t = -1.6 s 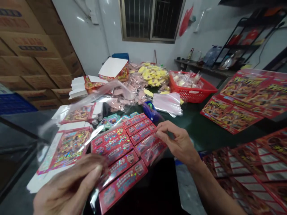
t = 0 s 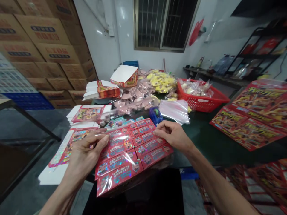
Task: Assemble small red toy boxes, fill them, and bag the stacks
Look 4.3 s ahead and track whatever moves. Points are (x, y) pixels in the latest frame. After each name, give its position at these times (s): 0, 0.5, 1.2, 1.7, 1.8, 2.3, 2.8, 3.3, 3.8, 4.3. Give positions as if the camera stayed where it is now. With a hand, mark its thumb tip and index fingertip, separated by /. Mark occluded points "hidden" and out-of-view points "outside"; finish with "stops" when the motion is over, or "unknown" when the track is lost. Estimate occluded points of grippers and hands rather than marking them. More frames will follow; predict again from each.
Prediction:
stack of red toy boxes: (132, 154) (132, 154) (132, 154) (132, 152) (133, 152) (134, 143) stops
clear plastic bag: (132, 146) (128, 143) (128, 145) (131, 146) (131, 147) (132, 135) (131, 154) (129, 153) (125, 152) (123, 150)
left hand: (108, 138)/(109, 138) (106, 129)/(103, 132) (104, 127)/(100, 132) (105, 128)/(102, 132) (106, 129)/(102, 134) (105, 115)/(102, 116) (108, 151)/(107, 159) (105, 141)/(109, 151) (102, 139)/(103, 143) (98, 143)/(103, 157)
right hand: (155, 130)/(158, 133) (144, 114)/(147, 116) (142, 115)/(147, 117) (143, 115)/(147, 117) (143, 115)/(147, 118) (152, 106)/(153, 109) (163, 150)/(165, 157) (152, 132)/(158, 117) (105, 143)/(105, 146) (107, 143)/(111, 150)

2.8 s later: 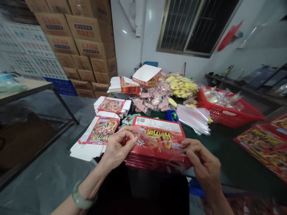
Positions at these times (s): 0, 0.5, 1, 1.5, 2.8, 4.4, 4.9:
clear plastic bag: (157, 149) (156, 147) (153, 146) (155, 142) (155, 141) (158, 146) (159, 142)
left hand: (137, 141)/(135, 147) (133, 131)/(136, 141) (132, 129)/(131, 132) (135, 131)/(136, 144) (135, 134)/(138, 143) (138, 139)/(140, 146) (134, 131)/(134, 130)
right hand: (189, 154)/(190, 161) (188, 132)/(195, 119) (134, 133)/(134, 136) (138, 133)/(139, 140) (138, 134)/(138, 138) (143, 130)/(142, 135) unknown

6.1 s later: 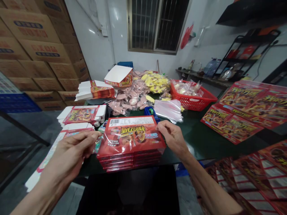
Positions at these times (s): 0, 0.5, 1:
left hand: (100, 137)/(101, 135) (102, 136)/(98, 130) (101, 128)/(100, 131)

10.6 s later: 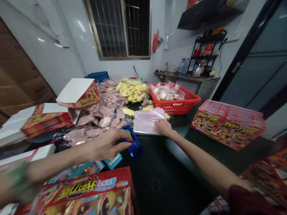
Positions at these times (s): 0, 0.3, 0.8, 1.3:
left hand: (134, 142)/(134, 142) (146, 137)/(152, 134) (150, 126)/(149, 122) (152, 120)/(150, 108)
right hand: (155, 126)/(157, 124) (160, 123)/(160, 123) (161, 125)/(161, 127) (161, 120)/(160, 123)

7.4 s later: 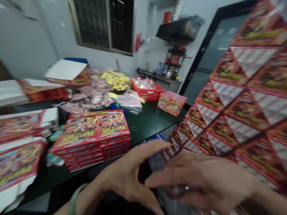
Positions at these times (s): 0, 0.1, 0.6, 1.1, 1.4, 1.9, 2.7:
clear plastic bag: (173, 194) (166, 186) (103, 142) (88, 139) (87, 150) (96, 138) (92, 134)
left hand: (159, 212)/(162, 152) (151, 198)/(155, 153) (84, 135)/(85, 126) (67, 140)/(80, 115) (67, 137)/(72, 125) (70, 135)/(74, 136) (79, 115)/(87, 117)
right hand: (183, 194)/(150, 177) (171, 178)/(141, 165) (116, 134)/(110, 120) (86, 122)/(80, 108) (48, 144)/(66, 111) (88, 128)/(89, 129) (82, 116)/(83, 116)

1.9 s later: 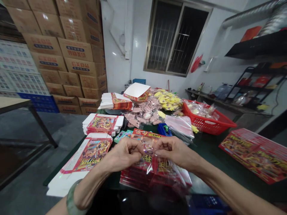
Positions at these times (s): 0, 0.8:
clear plastic bag: (164, 173) (161, 166)
left hand: (143, 155)/(145, 158) (153, 138)/(157, 142)
right hand: (157, 154)/(158, 156) (154, 140)/(154, 139)

